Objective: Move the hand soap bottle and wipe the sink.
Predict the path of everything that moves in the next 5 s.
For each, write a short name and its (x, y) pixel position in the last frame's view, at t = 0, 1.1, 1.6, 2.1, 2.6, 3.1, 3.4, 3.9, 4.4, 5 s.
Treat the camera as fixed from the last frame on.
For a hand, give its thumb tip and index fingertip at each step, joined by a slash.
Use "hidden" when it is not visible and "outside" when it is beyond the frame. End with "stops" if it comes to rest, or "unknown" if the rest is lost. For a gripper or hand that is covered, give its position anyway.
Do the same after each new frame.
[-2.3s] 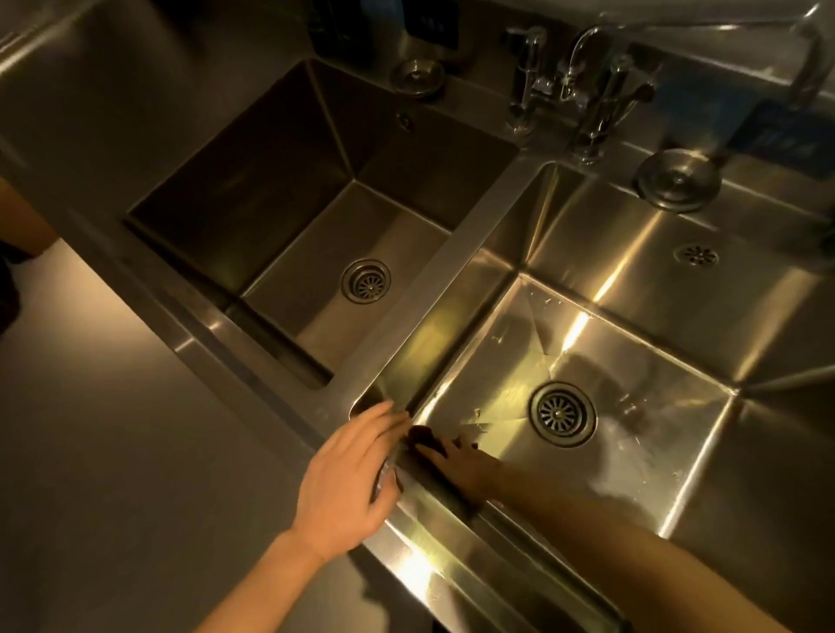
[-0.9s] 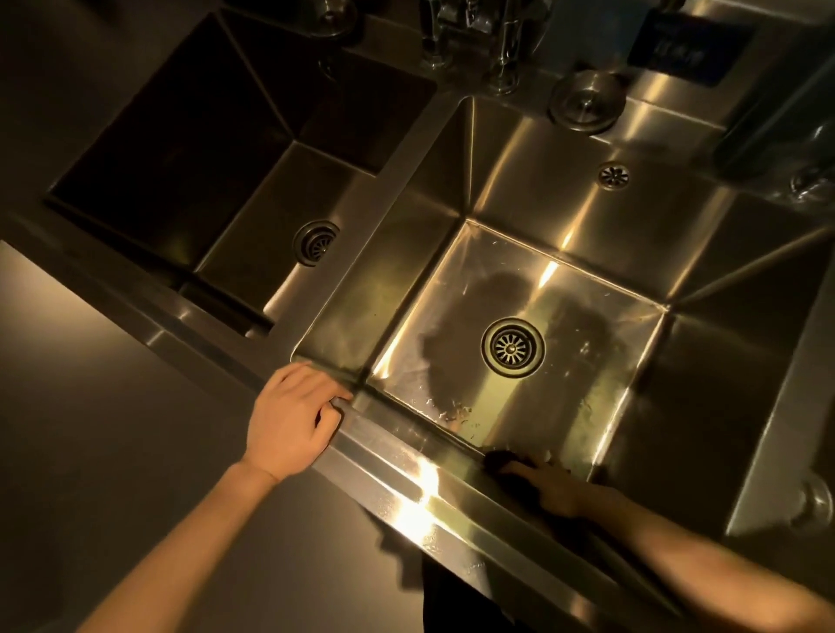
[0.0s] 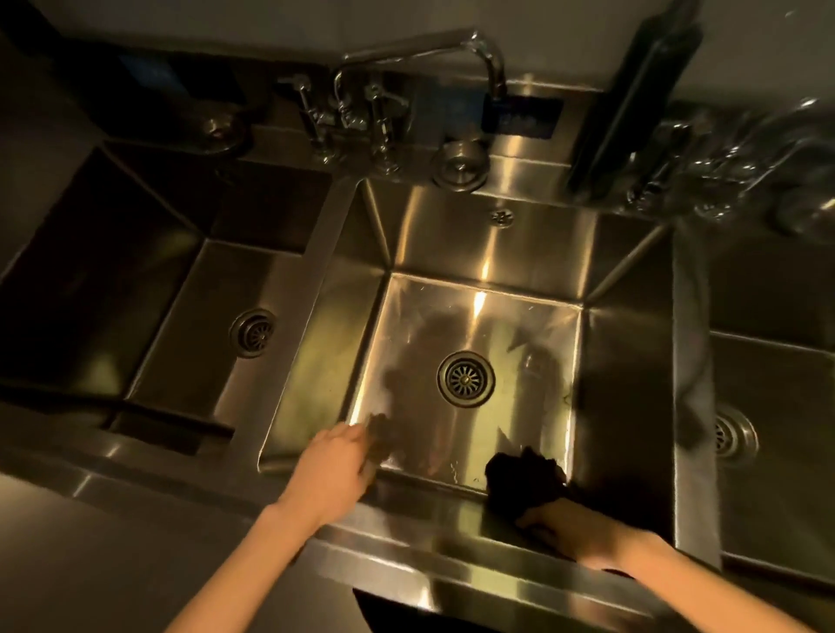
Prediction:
reddish-brown cleaning cloth: (524, 486) hidden hidden (548, 423) (571, 351) (560, 301) (514, 257) (399, 270) (410, 303) (426, 302)
right hand: (529, 522)/(508, 518) (545, 528)/(527, 569) unknown

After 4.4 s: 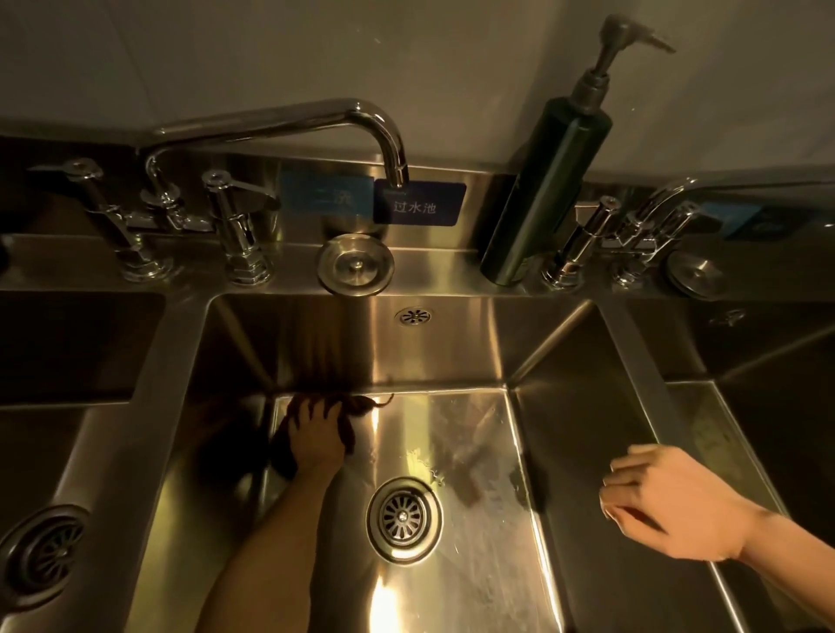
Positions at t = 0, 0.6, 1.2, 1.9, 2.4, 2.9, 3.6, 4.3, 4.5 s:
reddish-brown cleaning cloth: (313, 431) (333, 423) (359, 427) (470, 446) (513, 547) (483, 541) (449, 485) (424, 616) outside
left hand: (338, 428)/(338, 396) (357, 421)/(348, 393) (393, 430)/(383, 399) (490, 477)/(504, 454) outside/(509, 599) outside outside outside outside
right hand: (605, 512)/(613, 519) (615, 525)/(626, 532) (613, 524)/(625, 529) (627, 541)/(650, 536) (624, 531)/(630, 529) (492, 584)/(441, 526) (460, 500)/(421, 466) unknown

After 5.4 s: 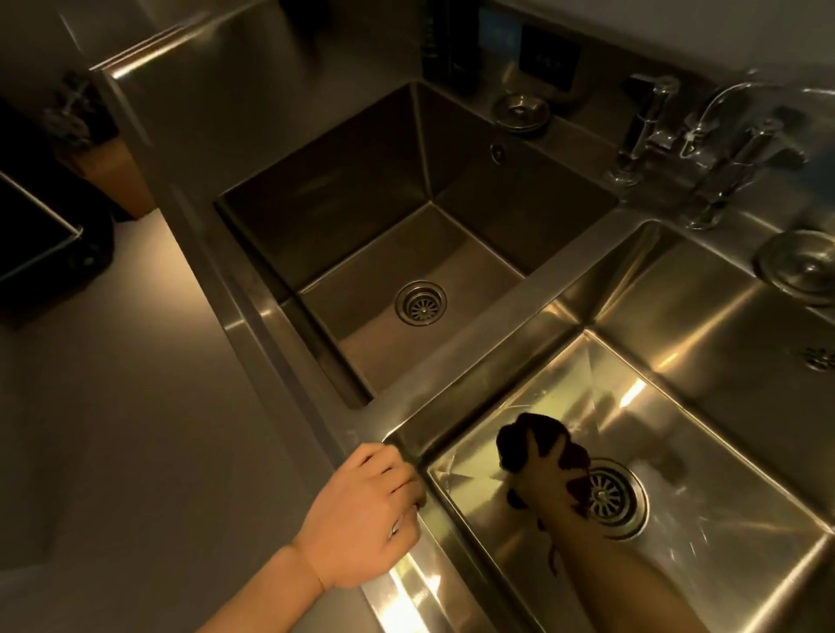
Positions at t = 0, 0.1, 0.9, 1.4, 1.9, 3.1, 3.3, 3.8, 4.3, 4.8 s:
reddish-brown cleaning cloth: (541, 457) (516, 485) (507, 489) (494, 493) (526, 415) (591, 608) outside outside outside outside
left hand: (417, 508)/(415, 521) (416, 511)/(412, 523) (422, 505)/(416, 517) (418, 503)/(413, 516) (410, 505)/(405, 518) (410, 504)/(406, 517) (412, 514)/(408, 521) (414, 508)/(413, 527) (429, 543)/(439, 549) outside/(492, 625)
right hand: (512, 467)/(525, 427) (481, 502)/(475, 463) (544, 506)/(553, 471) (487, 514)/(460, 479) (507, 433)/(517, 388) (575, 586)/(581, 549) (602, 631)/(587, 579) outside outside outside

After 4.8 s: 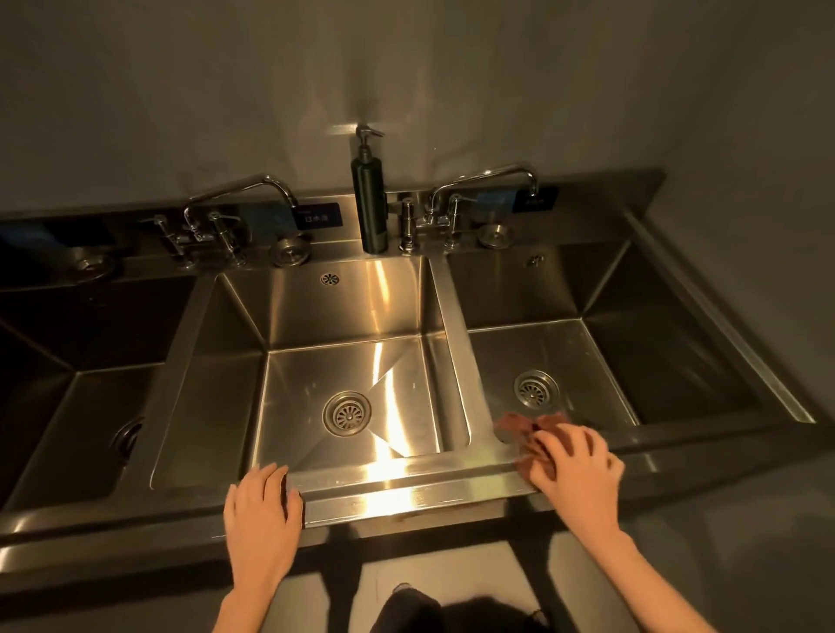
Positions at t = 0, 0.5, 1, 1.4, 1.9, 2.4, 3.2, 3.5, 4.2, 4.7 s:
reddish-brown cleaning cloth: (540, 441) (543, 447) (651, 428) (688, 426) (762, 415) (745, 379) (651, 266) (633, 230) (599, 225) (580, 226)
left hand: (287, 499)/(282, 479) (466, 468)/(455, 454) (519, 466)/(504, 448) (542, 462)/(515, 450) (705, 451)/(678, 419) (718, 480)/(684, 443) (562, 266)/(548, 227) (559, 271)/(544, 234) (505, 253)/(503, 231) (496, 248)/(496, 233)
right hand: (534, 469)/(543, 448) (527, 493)/(530, 463) (625, 440)/(623, 419) (672, 447)/(662, 421) (758, 423)/(762, 398) (734, 392)/(733, 365) (640, 287)/(640, 255) (632, 227)/(634, 210) (581, 233)/(592, 215) (565, 236)/(577, 211)

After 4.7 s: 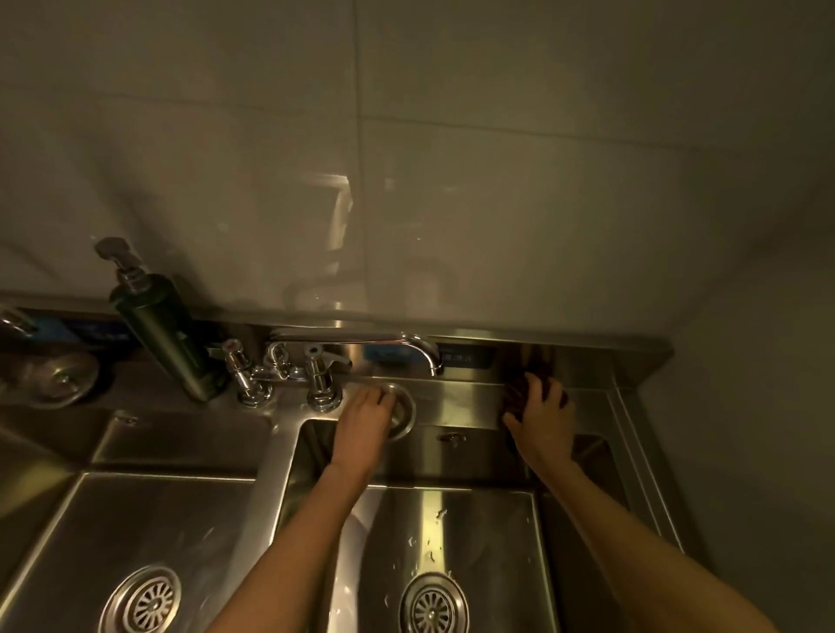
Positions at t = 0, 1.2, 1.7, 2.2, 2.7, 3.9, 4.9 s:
reddish-brown cleaning cloth: (530, 402) (576, 407) (573, 408) (330, 461) (223, 618) outside (325, 473)
round metal drain stopper: (388, 411) (386, 395) (372, 396) stops
left hand: (385, 424)/(393, 396) (386, 398)/(394, 373) (371, 398)/(377, 377) outside outside outside outside
right hand: (505, 413)/(530, 375) (563, 428)/(568, 391) (558, 427)/(567, 390) (331, 498)/(307, 450) outside/(202, 626) outside (311, 492)/(322, 464)

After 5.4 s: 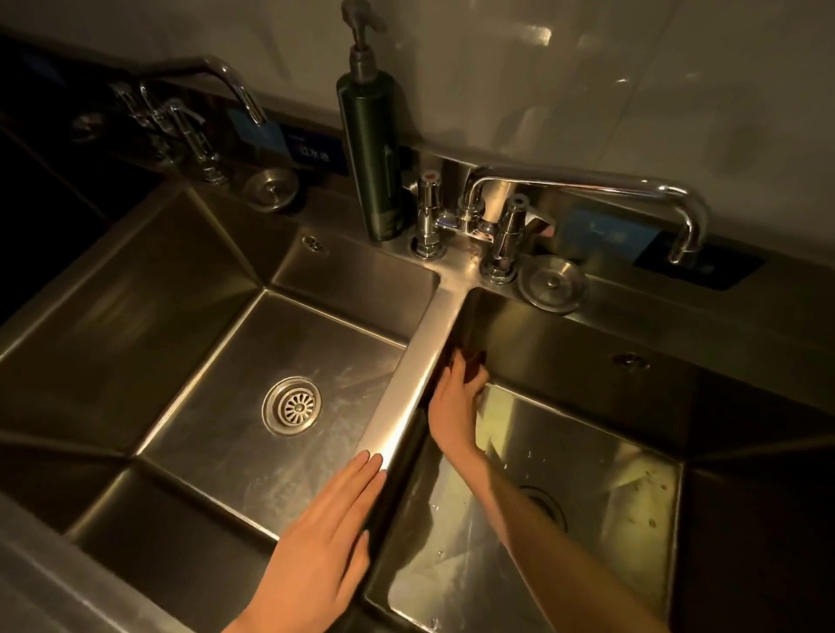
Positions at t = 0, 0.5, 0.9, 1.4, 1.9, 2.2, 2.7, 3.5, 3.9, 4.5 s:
reddish-brown cleaning cloth: (463, 365) (471, 345) (422, 452) (381, 548) (375, 611) outside outside outside outside outside
left hand: (376, 533)/(391, 474) (373, 532)/(386, 469) (350, 572)/(354, 511) outside outside outside outside outside outside (508, 606)/(533, 570)
right hand: (444, 375)/(453, 351) (458, 338)/(463, 324) (417, 425)/(423, 407) (382, 510)/(392, 494) (356, 588)/(362, 556) outside outside outside outside outside

